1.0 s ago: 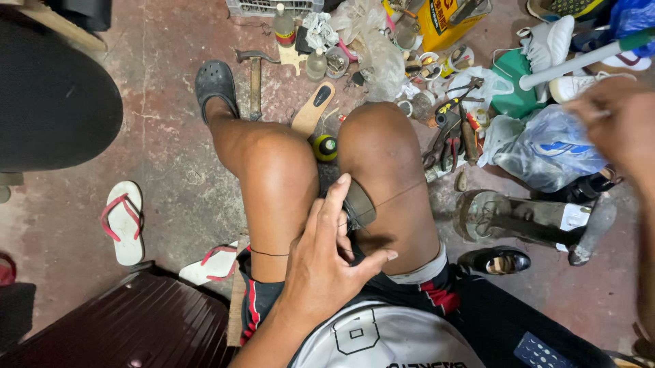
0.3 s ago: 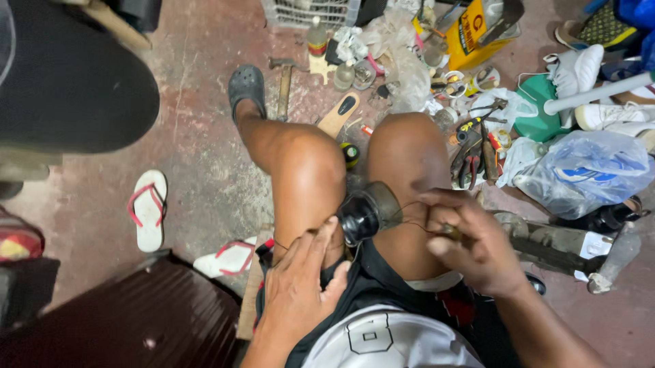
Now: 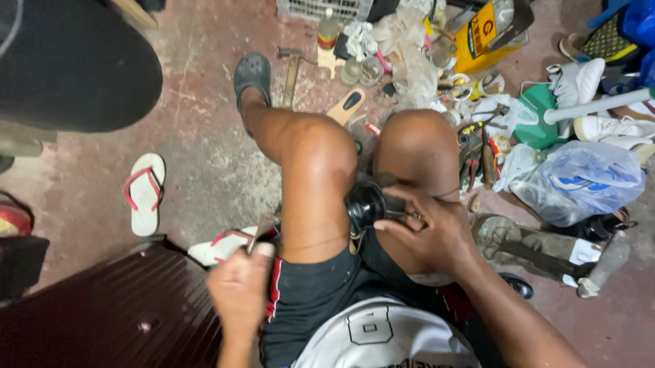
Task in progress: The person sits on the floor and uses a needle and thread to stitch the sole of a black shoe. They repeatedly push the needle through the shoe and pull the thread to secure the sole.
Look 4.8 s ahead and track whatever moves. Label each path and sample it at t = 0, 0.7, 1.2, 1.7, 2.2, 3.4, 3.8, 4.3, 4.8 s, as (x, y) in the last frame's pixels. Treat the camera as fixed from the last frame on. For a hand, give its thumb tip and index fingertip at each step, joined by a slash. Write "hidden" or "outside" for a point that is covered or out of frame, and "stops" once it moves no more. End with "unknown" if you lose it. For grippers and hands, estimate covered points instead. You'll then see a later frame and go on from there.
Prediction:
black leather shoe: (368, 206) (374, 204) (363, 206) (365, 206) (376, 202) (393, 190) (390, 195) (403, 204) (388, 200)
stitching awl needle: (411, 216) (424, 212) (397, 221) (409, 187) (454, 191) hidden (453, 221) (501, 228) (463, 225)
black thread: (312, 248) (340, 236) (337, 235) (339, 238) (422, 203) (319, 210) (319, 222) (276, 248) (287, 250)
left hand: (263, 252)/(245, 281) (330, 226)/(315, 242) (341, 235)/(323, 238) (333, 225)/(311, 244) (368, 213)/(363, 224) (414, 225)/(406, 223) (293, 226)/(297, 224) (364, 255)/(354, 246) (370, 210)/(381, 211)
right hand: (377, 226)/(388, 188) (406, 233)/(418, 188) (372, 216)/(381, 221) (383, 189)/(390, 203) (459, 200)/(446, 188) (455, 241)/(450, 229) (437, 222)/(441, 213) (481, 228)/(482, 226) (445, 227)/(448, 222)

